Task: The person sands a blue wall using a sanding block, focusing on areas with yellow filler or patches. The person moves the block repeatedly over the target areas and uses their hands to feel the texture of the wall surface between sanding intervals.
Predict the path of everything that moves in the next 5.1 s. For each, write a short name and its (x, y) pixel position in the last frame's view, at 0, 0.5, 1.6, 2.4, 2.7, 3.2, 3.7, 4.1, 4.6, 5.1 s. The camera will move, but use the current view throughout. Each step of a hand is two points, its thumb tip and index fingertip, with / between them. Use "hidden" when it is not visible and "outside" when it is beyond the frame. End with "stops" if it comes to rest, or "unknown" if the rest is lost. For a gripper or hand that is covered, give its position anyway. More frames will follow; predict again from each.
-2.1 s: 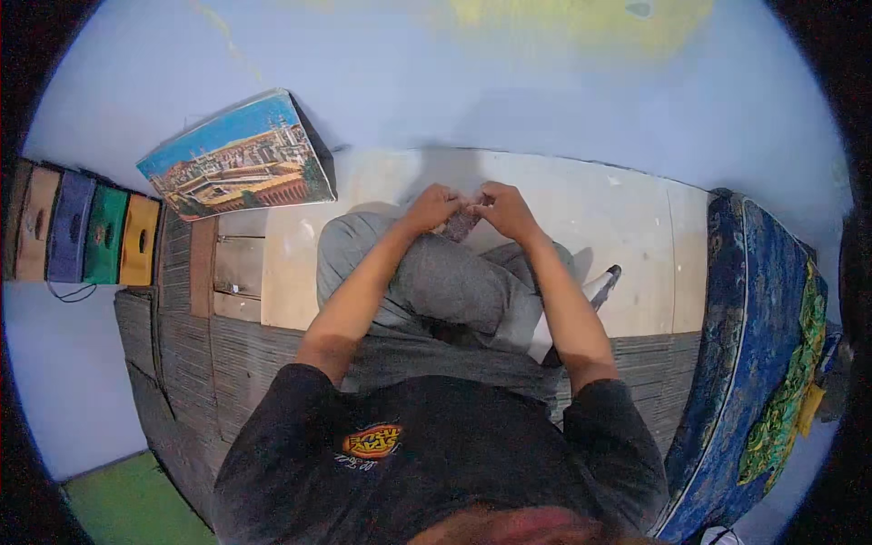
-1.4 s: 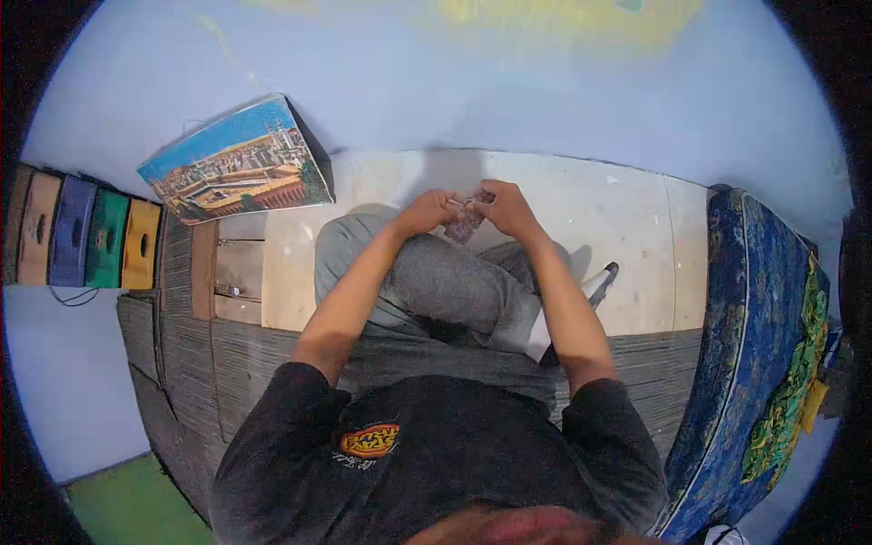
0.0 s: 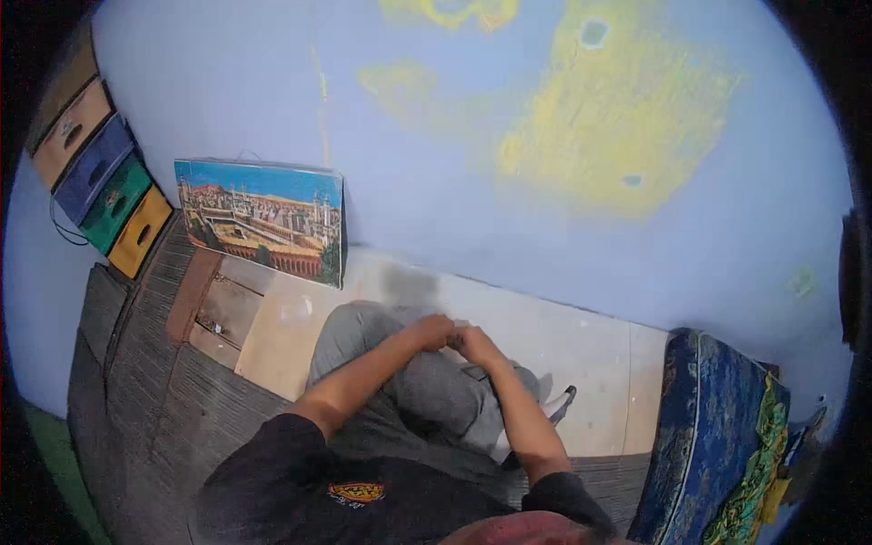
small brown piece of sandpaper: (455, 337) (460, 340) (472, 224) (488, 20) (489, 19) (502, 22) (511, 9) (509, 6) outside outside
left hand: (441, 341)/(440, 340) (452, 334)/(451, 330) (450, 283)/(448, 278) (449, 306)/(446, 304) (452, 312)/(448, 311) (452, 326)/(445, 321) (447, 329)/(442, 323) (449, 331)/(443, 327) stops
right hand: (453, 343)/(450, 336) (457, 342)/(452, 342) (490, 236)/(481, 227) (511, 30)/(487, 14) (512, 33)/(489, 15) (522, 35)/(496, 18) (525, 23)/(504, 5) (529, 17)/outside (525, 13)/outside (522, 7)/outside

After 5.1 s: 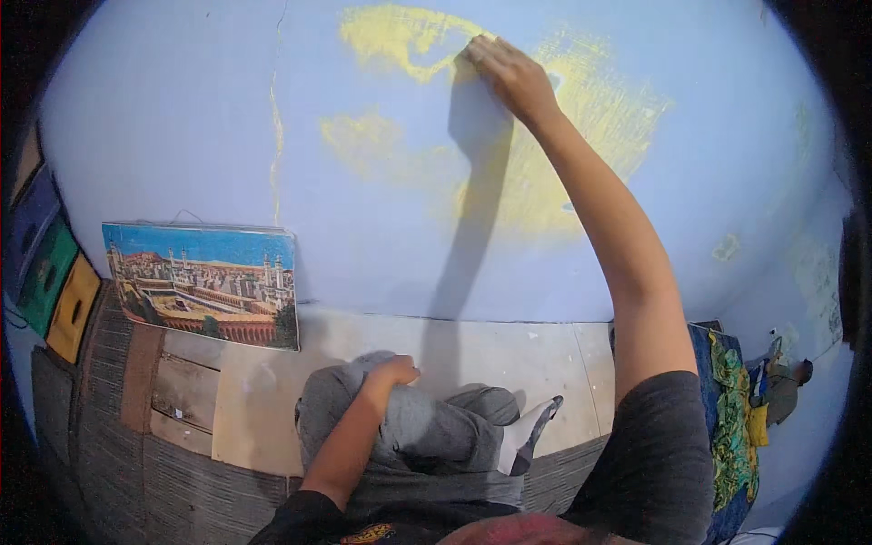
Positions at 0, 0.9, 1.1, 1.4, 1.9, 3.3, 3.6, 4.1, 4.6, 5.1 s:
small brown piece of sandpaper: (474, 50) (470, 45) (484, 51) (459, 75) (419, 74) (389, 24) (439, 39) (428, 20) (464, 67) (453, 296)
right hand: (487, 59)/(471, 42) (482, 61)/(466, 44) (500, 63)/(485, 49) (477, 76)/(452, 64) (436, 88)/(416, 73) (410, 33)/(393, 18) (458, 53)/(436, 36) (445, 32)/(423, 14) (483, 79)/(460, 63) (461, 297)/(458, 291)

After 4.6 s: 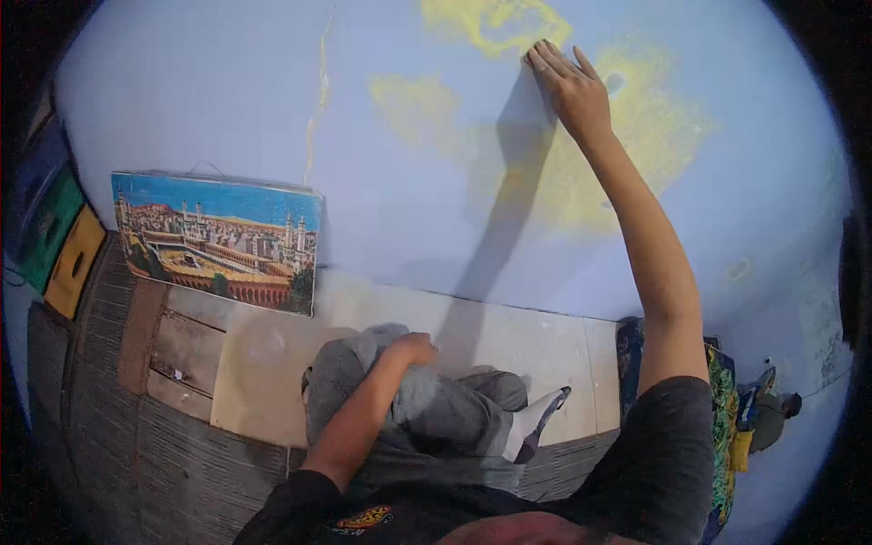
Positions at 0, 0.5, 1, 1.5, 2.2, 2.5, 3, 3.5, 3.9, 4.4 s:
small brown piece of sandpaper: (535, 54) (485, 278) (445, 317) (437, 314) (440, 316) (435, 320) (447, 119) (488, 41) (494, 4) outside
left hand: (439, 350)/(427, 347) (446, 346)/(430, 345) (442, 330)/(431, 324) (436, 312)/(429, 310) (441, 313)/(435, 313) (444, 319)/(437, 321) (450, 126)/(451, 110) (481, 53)/(506, 40) (485, 9)/outside (471, 8)/(506, 2)
right hand: (552, 71)/(532, 50) (493, 280)/(490, 274) (455, 319)/(453, 316) (458, 323)/(461, 308) (448, 326)/(443, 323) (442, 328)/(436, 327) (426, 343)/(424, 333) (421, 356)/(420, 347) (420, 360)/(419, 348) (419, 364)/(417, 351)

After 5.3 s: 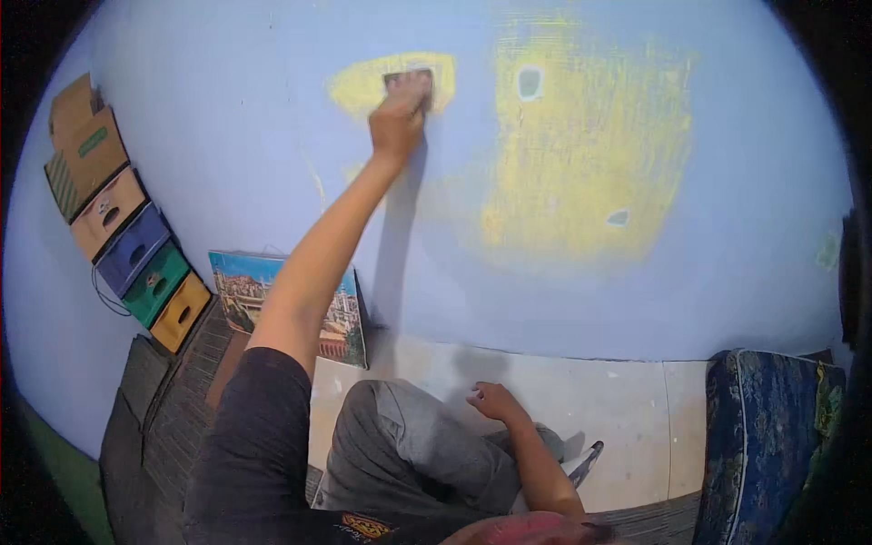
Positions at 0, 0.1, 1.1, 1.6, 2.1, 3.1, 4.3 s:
small brown piece of sandpaper: (407, 84) (424, 114) (382, 73) (376, 72) (388, 81) (440, 94) (448, 94)
left hand: (418, 100)/(428, 76) (421, 128)/(442, 106) (392, 91)/(404, 68) (389, 94)/(400, 72) (394, 97)/(410, 78) (440, 106)/(453, 91) (441, 102)/(462, 90)
right hand: (468, 400)/(475, 390) (465, 403)/(472, 393) (458, 414)/(466, 402) (457, 415)/(463, 403) (460, 417)/(466, 403) stops

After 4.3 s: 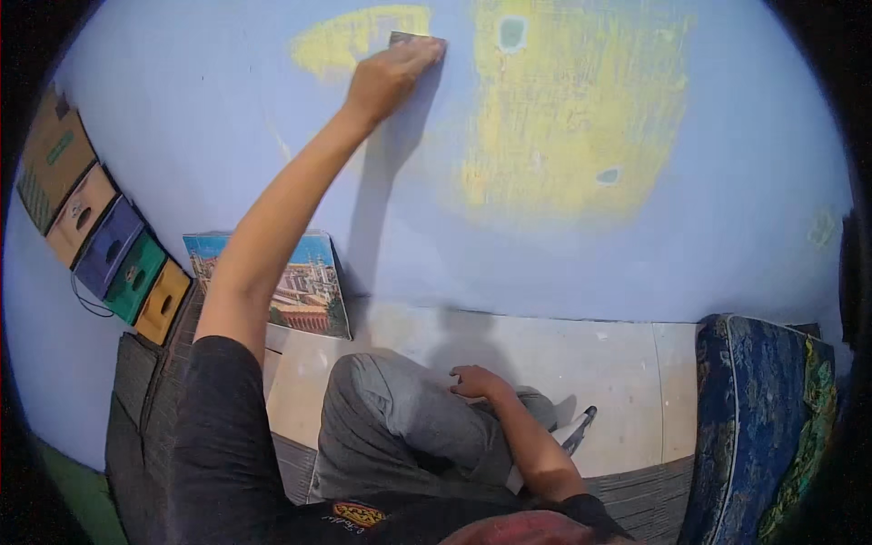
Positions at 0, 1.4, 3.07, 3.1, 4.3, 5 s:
small brown piece of sandpaper: (417, 46) (342, 29) (398, 34) (380, 27) (370, 24) (369, 20)
left hand: (410, 56)/(433, 41) (360, 43)/(375, 19) (401, 48)/(419, 28) (390, 45)/(408, 24) (379, 34)/(384, 15) (373, 29)/(386, 10)

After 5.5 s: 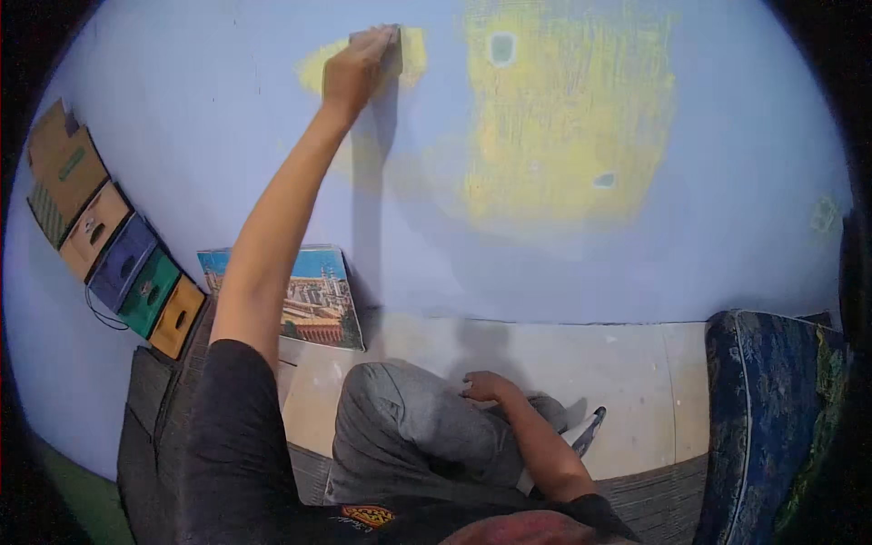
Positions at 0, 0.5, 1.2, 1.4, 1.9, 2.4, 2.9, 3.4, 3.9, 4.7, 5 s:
small brown piece of sandpaper: (376, 42) (378, 38) (400, 62) (424, 76) (393, 85) (437, 335) (450, 352) (454, 357) (466, 340) (479, 335) (463, 333)
left hand: (390, 51)/(402, 31) (390, 52)/(403, 33) (404, 74)/(418, 53) (416, 84)/(437, 68) (390, 104)/(409, 79) (432, 327)/(431, 326) (446, 347)/(448, 342) (450, 350)/(449, 347) (454, 341)/(460, 343) (473, 353)/(482, 357) (471, 350)/(482, 353)
right hand: (461, 394)/(467, 379) (462, 394)/(467, 378) (462, 395)/(468, 379) (462, 394)/(468, 381) (460, 397)/(465, 383) (477, 352)/(484, 344) (465, 357)/(472, 331) (469, 351)/(472, 336) (468, 347)/(466, 343) (477, 350)/(477, 355) (468, 343)/(465, 340)

